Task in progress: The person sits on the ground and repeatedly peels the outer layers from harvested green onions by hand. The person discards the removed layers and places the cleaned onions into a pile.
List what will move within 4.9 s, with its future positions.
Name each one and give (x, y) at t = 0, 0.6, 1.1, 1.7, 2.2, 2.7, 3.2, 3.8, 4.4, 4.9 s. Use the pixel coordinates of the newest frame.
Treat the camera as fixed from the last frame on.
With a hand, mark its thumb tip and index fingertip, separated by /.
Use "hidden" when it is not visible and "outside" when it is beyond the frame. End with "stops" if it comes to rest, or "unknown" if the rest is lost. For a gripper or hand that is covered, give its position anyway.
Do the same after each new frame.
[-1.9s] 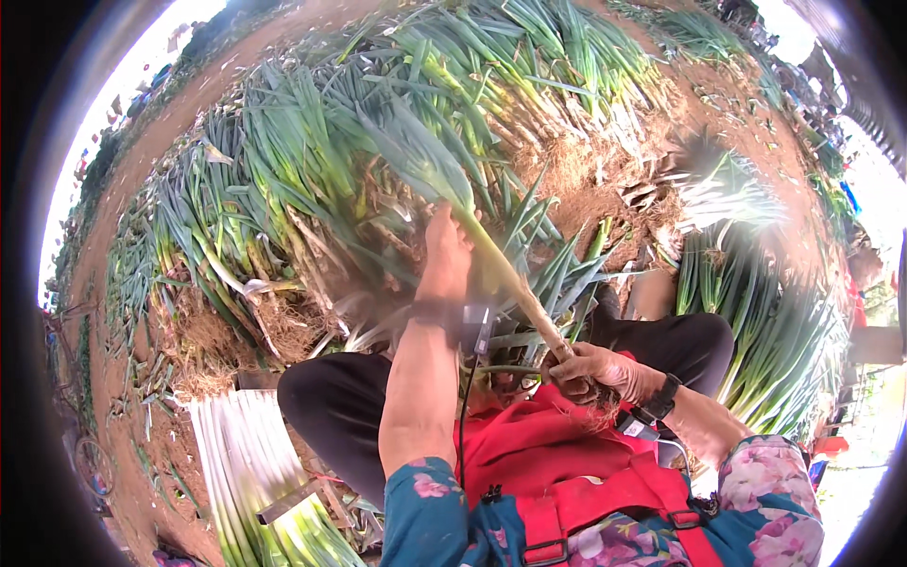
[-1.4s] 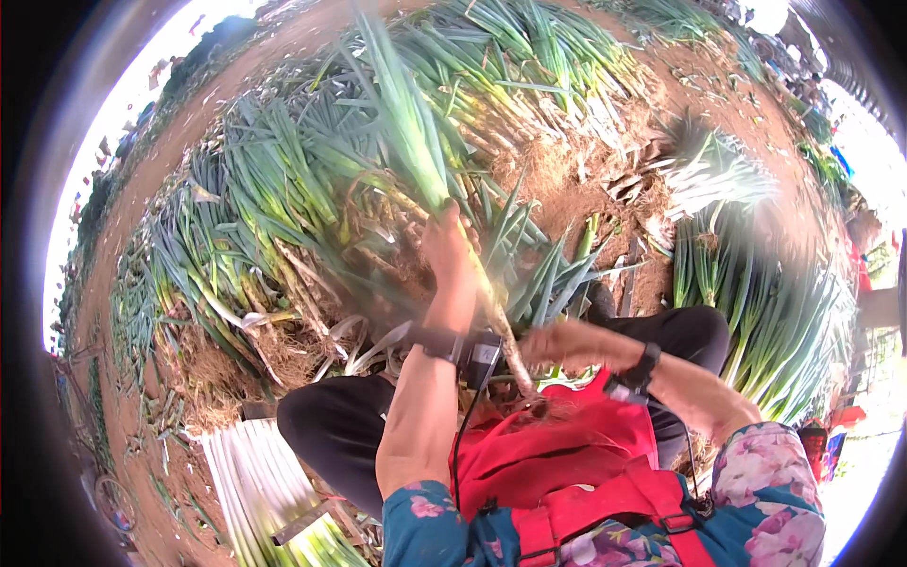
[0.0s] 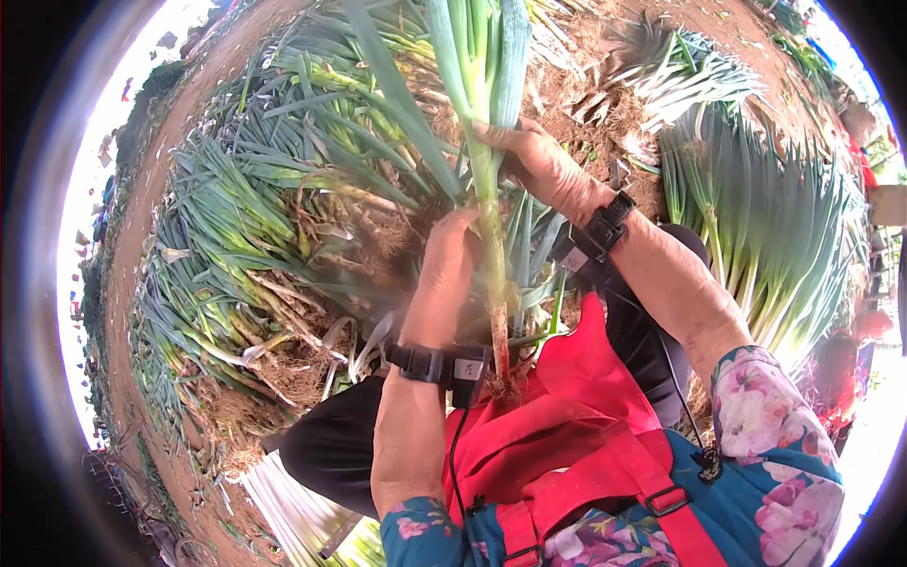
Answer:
green onion with long white stalk: (488, 198) (501, 204) (544, 167) (646, 157) (580, 154) (539, 159) (545, 178) (575, 173) (560, 180) (564, 177)
left hand: (469, 205)/(487, 204) (515, 256)/(520, 256) (497, 305)/(501, 310) (409, 383)/(401, 386) (506, 325)/(497, 317) (531, 195)/(525, 176) (521, 218)/(517, 214) (391, 293)/(385, 287) (535, 226)/(531, 217) (487, 227)/(494, 230)
right hand: (475, 130)/(465, 138) (505, 118)/(461, 150) (593, 47)/(547, 54) (725, 68)/(690, 58) (631, 68)/(600, 72) (565, 93)/(538, 99) (572, 96)/(557, 107) (615, 79)/(585, 86) (590, 83)/(552, 94) (615, 73)/(576, 82)

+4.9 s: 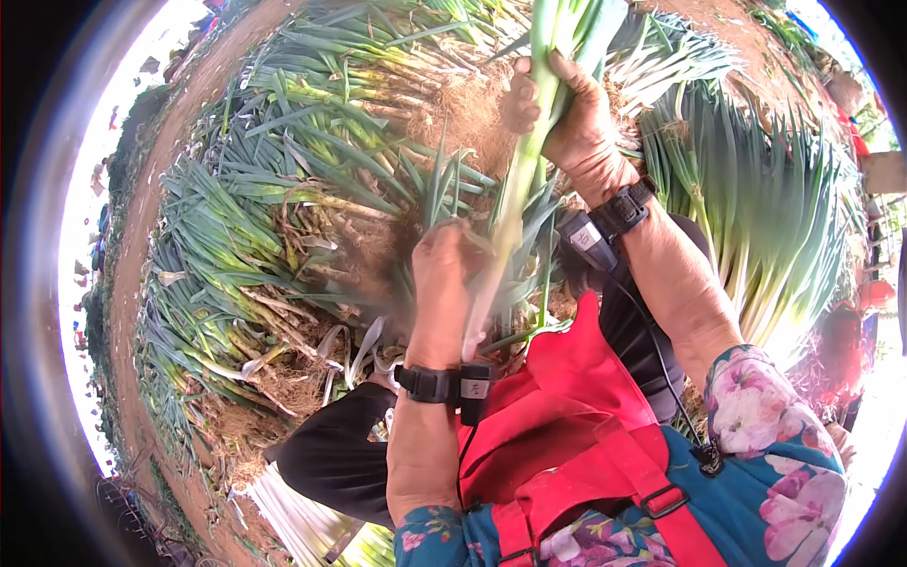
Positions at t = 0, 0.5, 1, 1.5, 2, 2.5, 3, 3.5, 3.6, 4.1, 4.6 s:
green onion with long white stalk: (524, 167) (544, 167) (540, 177) (543, 182) (562, 164) (570, 153) (502, 140) (505, 150) (499, 159) (501, 160) (489, 169)
left hand: (456, 226)/(464, 227) (422, 265)/(410, 251) (517, 242)/(519, 229) (507, 250)/(513, 242) (408, 270)/(423, 261) (309, 359)/(305, 354) (445, 200)/(431, 173) (482, 177)/(480, 169) (453, 193)/(457, 180) (500, 168)/(487, 173) (459, 164)/(418, 137)
right hand: (562, 55)/(523, 70) (598, 49)/(556, 58) (583, 54)/(538, 69) (588, 58)/(543, 83) (625, 36)/(593, 44) (671, 45)/(645, 42) (575, 61)/(557, 68) (543, 88)/(523, 97) (544, 81)/(522, 92) (529, 98)/(514, 110) (529, 89)/(514, 102)

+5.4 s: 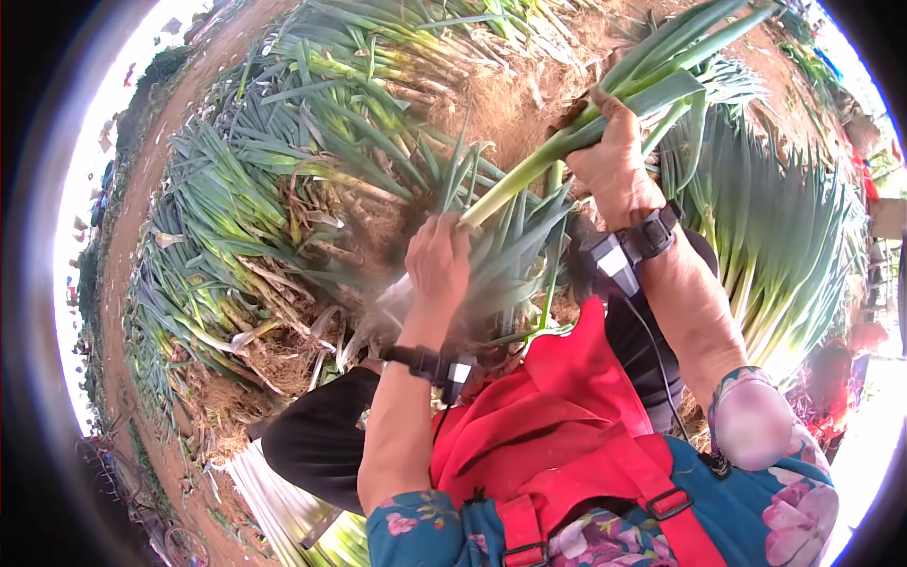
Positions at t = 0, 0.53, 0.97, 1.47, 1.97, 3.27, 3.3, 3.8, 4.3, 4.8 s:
green onion with long white stalk: (524, 173) (525, 176) (526, 178) (547, 169) (609, 163) (578, 169) (574, 171) (567, 170) (565, 174) (563, 178)
left hand: (471, 222)/(463, 215) (475, 232)/(471, 218) (460, 241)/(459, 235) (312, 306)/(305, 304) (275, 327)/(272, 320) (476, 261)/(469, 243) (489, 263)/(480, 246) (474, 248)/(473, 246) (344, 273)/(344, 273) (444, 332)/(439, 307)
right hand: (584, 95)/(582, 103) (592, 95)/(585, 102) (598, 101)/(590, 105) (640, 94)/(630, 101) (730, 87)/(713, 89) (665, 63)/(643, 69) (662, 63)/(639, 69) (652, 65)/(632, 73) (663, 69)/(643, 74) (669, 67)/(648, 69)

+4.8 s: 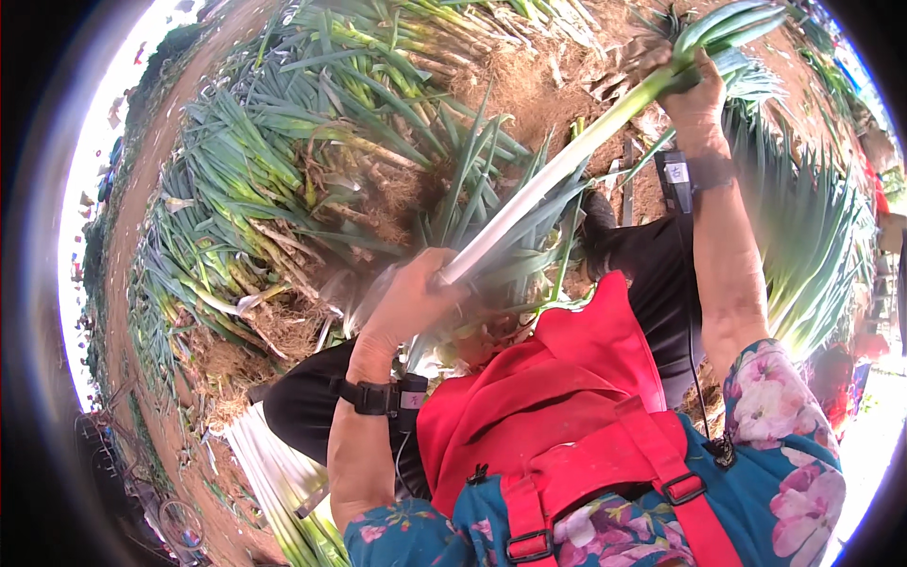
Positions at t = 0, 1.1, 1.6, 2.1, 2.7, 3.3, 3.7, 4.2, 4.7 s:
green onion with long white stalk: (588, 142) (643, 102) (622, 130) (751, 24) hidden hidden hidden hidden hidden
left hand: (462, 288)/(458, 264) (470, 346)/(479, 330) (425, 313)/(421, 303) (424, 322)/(419, 324) (438, 270)/(440, 248) (372, 327)/(377, 302) (393, 348)/(395, 336) (387, 350)/(387, 337) (237, 396)/(224, 351)
right hand: (689, 51)/(670, 50) (677, 73)/(651, 70) (660, 93)/(641, 97) (782, 5)/(762, 1) (596, 106)/(593, 111) (419, 165)/(422, 166) (391, 167)/(402, 158) (414, 209)/(408, 215) (444, 214)/(438, 231)

